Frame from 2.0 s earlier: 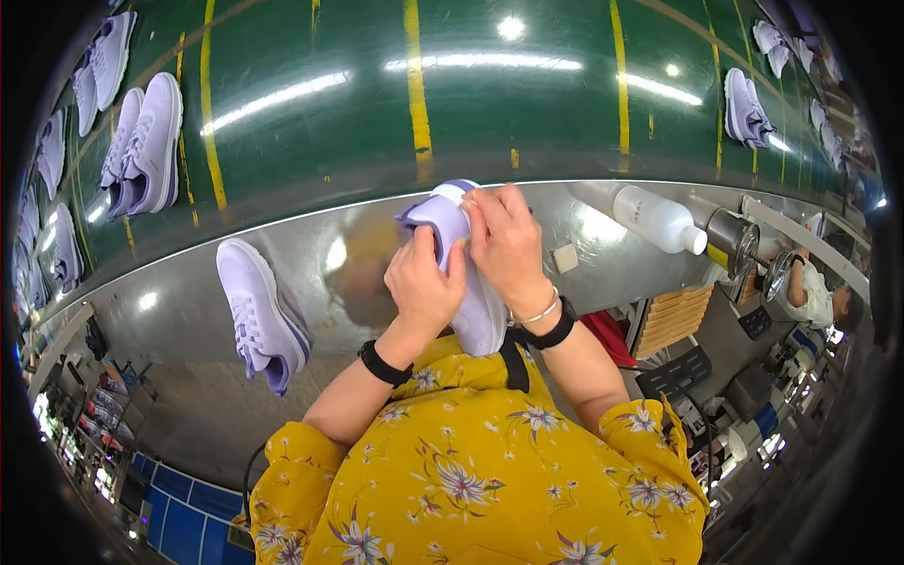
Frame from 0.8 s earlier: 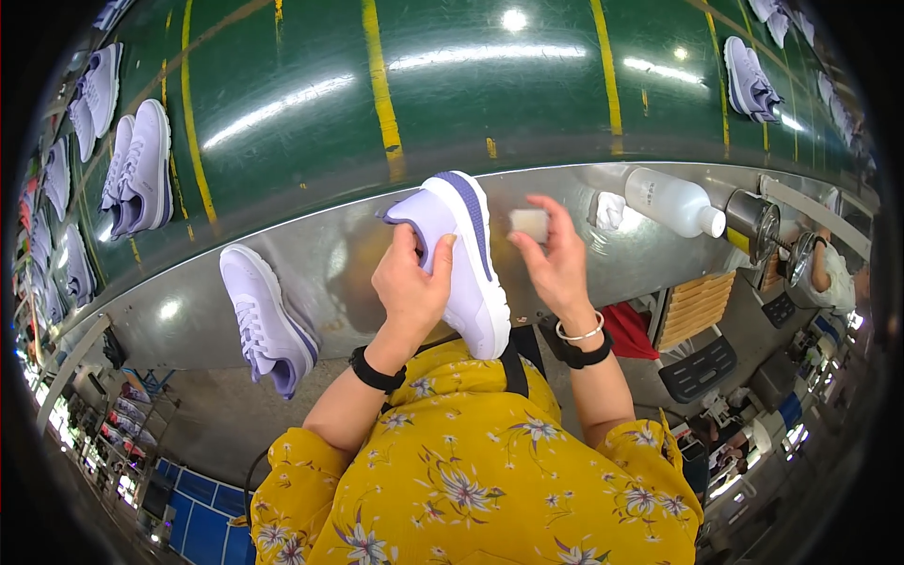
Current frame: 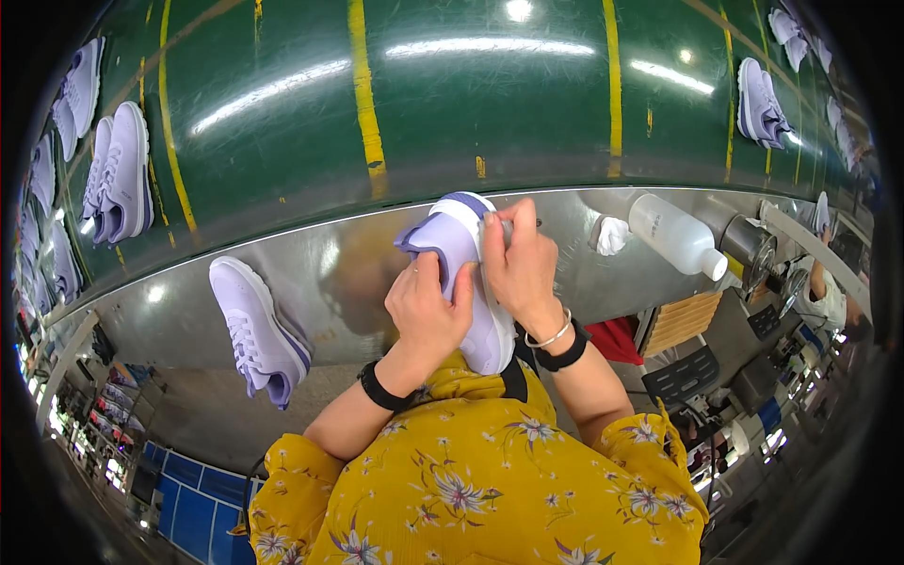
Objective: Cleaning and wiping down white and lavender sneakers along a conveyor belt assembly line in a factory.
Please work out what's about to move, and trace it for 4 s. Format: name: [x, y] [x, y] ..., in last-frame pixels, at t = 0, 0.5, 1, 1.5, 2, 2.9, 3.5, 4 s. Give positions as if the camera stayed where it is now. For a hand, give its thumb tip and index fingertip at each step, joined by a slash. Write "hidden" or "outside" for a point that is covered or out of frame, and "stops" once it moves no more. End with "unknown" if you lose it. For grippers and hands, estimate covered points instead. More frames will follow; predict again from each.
lavender sneaker: [466, 280] [471, 274] [476, 275] [481, 276] [479, 284] [360, 432] [218, 342] [253, 322]
lavender sneaker: [258, 331] [258, 331] [258, 331] [258, 331] [258, 331] [258, 331] [258, 331] [228, 321]
small beige eraser block: [504, 232] [508, 222] [514, 233] [511, 222] [548, 209] hidden hidden hidden
left hand: [468, 265]/[441, 262] [472, 265]/[447, 262] [473, 264]/[450, 261] [474, 263]/[451, 258] [462, 260]/[438, 256] [399, 353]/[367, 329] [303, 347]/[297, 341] [238, 379]/[212, 355]
right hand: [486, 218]/[500, 215] [492, 210]/[505, 209] [496, 226]/[510, 223] [495, 211]/[508, 210] [546, 192]/[557, 192] [400, 279]/[389, 225] [295, 315]/[280, 281] [321, 307]/[288, 256]

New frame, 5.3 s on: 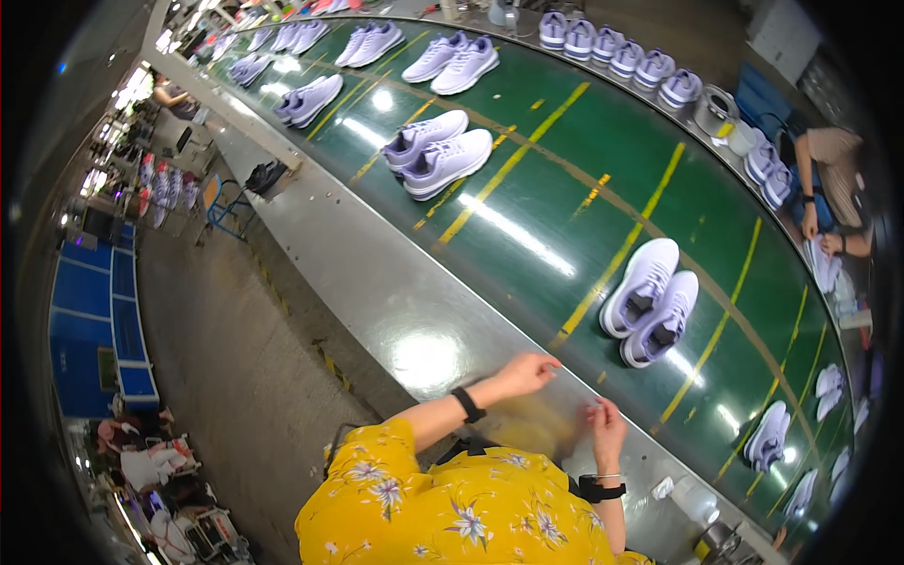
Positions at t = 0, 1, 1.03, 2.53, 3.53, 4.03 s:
lavender sneaker: [775, 439] [775, 439] [775, 439] [766, 442] [617, 436] [615, 426]
lavender sneaker: [761, 435] [761, 435] [761, 435] [772, 438] [588, 442] hidden
left hand: [554, 374]/[559, 366] outside outside [706, 515]/[718, 484] [557, 447]/[573, 420] [560, 431]/[572, 393]
right hand: [600, 406]/[598, 398] [658, 514]/[662, 506] [677, 514]/[682, 505] [758, 442]/[759, 435] [562, 464]/[569, 453] [605, 456]/[610, 452]

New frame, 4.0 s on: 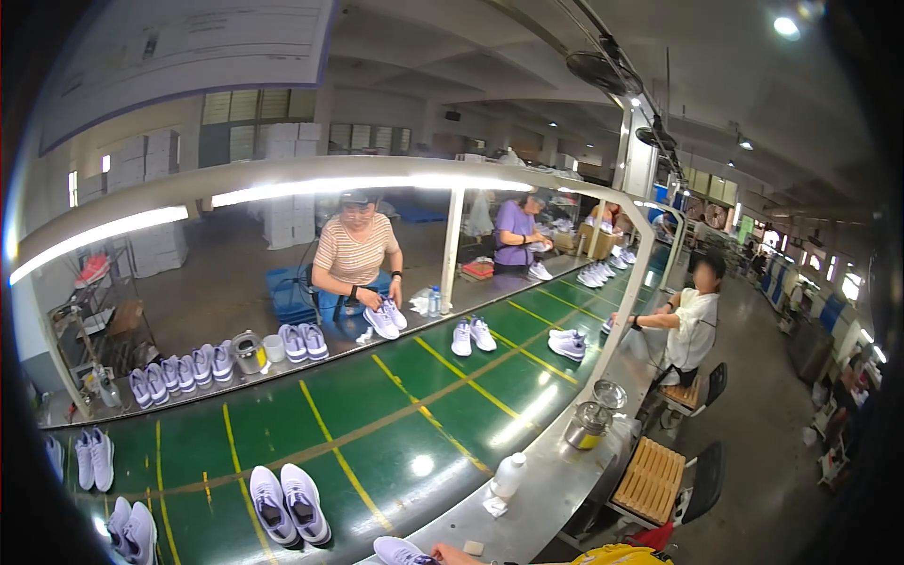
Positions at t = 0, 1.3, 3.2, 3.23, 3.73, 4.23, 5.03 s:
lavender sneaker: [404, 552] [404, 555] outside outside [422, 550] [427, 551] [408, 552]
lavender sneaker: hidden outside outside outside outside outside [379, 564]
left hand: outside outside outside outside outside outside outside/[368, 563]
right hand: [428, 563]/[431, 559] [431, 562]/[428, 561] [136, 546]/[131, 525] [175, 563]/[167, 544] outside/[424, 552] outside/[436, 550] outside/[409, 548]

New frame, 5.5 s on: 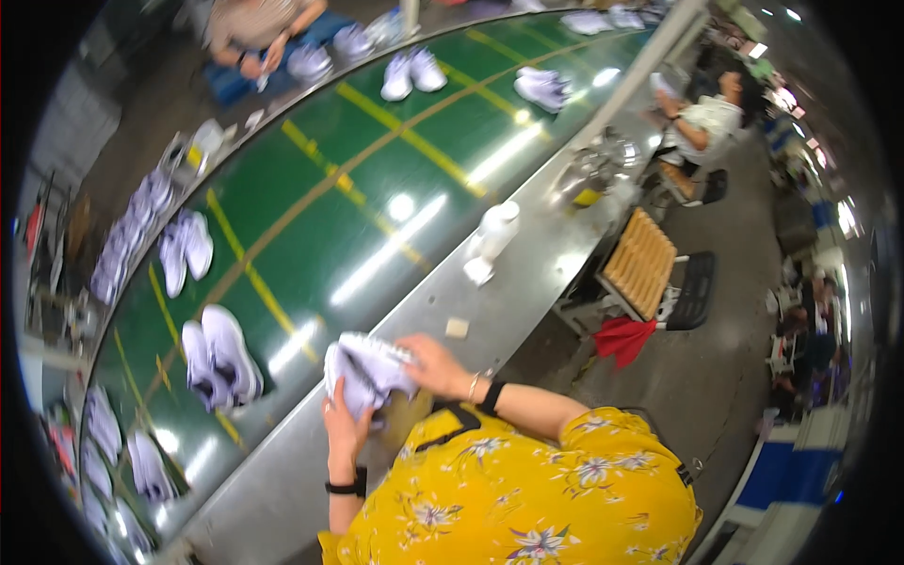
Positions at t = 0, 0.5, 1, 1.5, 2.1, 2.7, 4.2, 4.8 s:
lavender sneaker: [381, 363] [386, 362] [391, 350] [401, 336] [415, 332] [406, 341] [410, 336] [411, 335]
small white cloth: [479, 270] [479, 270] [475, 270] [378, 310] [405, 300] [419, 322] [405, 302] [394, 294]
left hand: [370, 411]/[339, 379] [375, 381]/[358, 361] [406, 352]/[358, 340] [430, 344]/[370, 315] [442, 345]/[396, 307] [424, 345]/[380, 320] [428, 344]/[384, 321] [431, 341]/[385, 317]
right hand: [406, 365]/[400, 343] [478, 313]/[476, 299] [477, 274]/[475, 264] [399, 312]/[391, 305] [417, 300]/[412, 296] [419, 326]/[418, 322] [407, 306]/[405, 303] [399, 298]/[398, 296]

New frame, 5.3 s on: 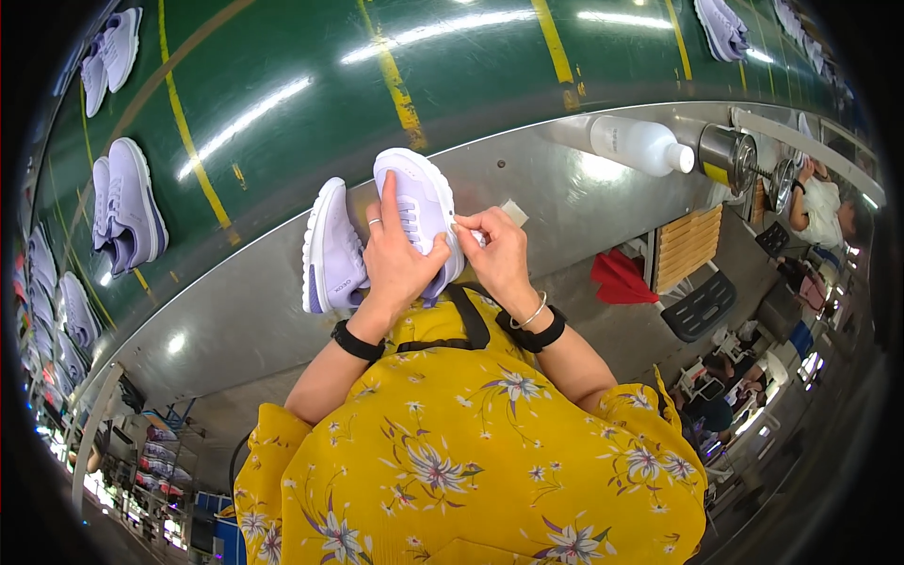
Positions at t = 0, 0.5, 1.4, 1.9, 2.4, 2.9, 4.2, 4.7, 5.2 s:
lavender sneaker: [420, 219] [424, 222] [421, 221] [420, 212] [424, 213] [426, 208] [427, 207] [433, 202] [445, 198]
small white cloth: [463, 229] [583, 185] [680, 166] [668, 152] [655, 188] [689, 187] [417, 151] [421, 146] [433, 128]
left hand: [435, 239]/[387, 174] [435, 241]/[389, 174] [425, 229]/[383, 168] [426, 221]/[380, 161] [431, 221]/[382, 161] [434, 219]/[387, 158] [448, 226]/[401, 165] [452, 225]/[409, 163] [460, 225]/[426, 161]
right hand: [461, 229]/[461, 222] [587, 184]/[589, 176] [676, 156]/[687, 147] [647, 139]/[675, 140] [677, 177]/[667, 162] [675, 170]/[697, 172] [422, 152]/[420, 145] [425, 152]/[424, 147] [430, 130]/[433, 127]

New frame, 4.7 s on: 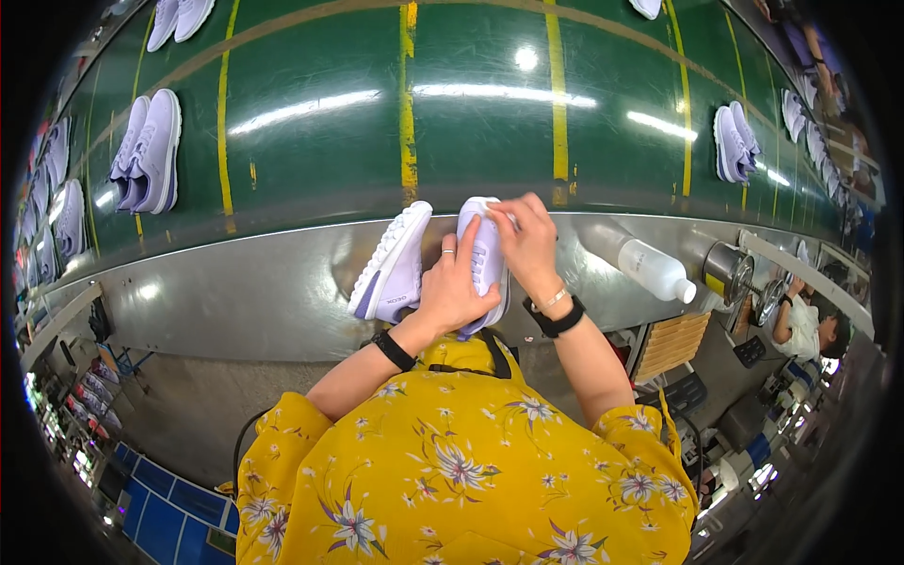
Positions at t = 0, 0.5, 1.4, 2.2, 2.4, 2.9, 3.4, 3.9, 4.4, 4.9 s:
lavender sneaker: [482, 260] [493, 259] [497, 276] [496, 285] [491, 284] [492, 287] [499, 286] [503, 283] [538, 264] [531, 275]
lavender sneaker: [391, 264] [391, 264] [391, 264] [391, 264] [391, 264] [391, 264] [391, 264] [391, 264] [391, 264] [439, 250]
small white cloth: [490, 206] [501, 193] [543, 284] [538, 286] [533, 283] [547, 294] [557, 303] [564, 310] [662, 298] hidden
left hand: [491, 285]/[472, 217] [498, 287]/[487, 221] [497, 310]/[527, 303] [492, 313]/[518, 313] [491, 314]/[516, 315] [491, 313]/[516, 318] [497, 312]/[521, 317] [497, 310]/[524, 314] [520, 290]/[542, 264] [447, 278]/[425, 218]
right hand: [492, 213]/[493, 208] [499, 193]/[500, 191] [544, 287]/[545, 283] [553, 294]/[553, 290] [543, 287]/[544, 282] [547, 303]/[549, 298] [555, 308]/[557, 304] [564, 316]/[566, 311] [655, 296]/[666, 288] [697, 278]/[704, 272]

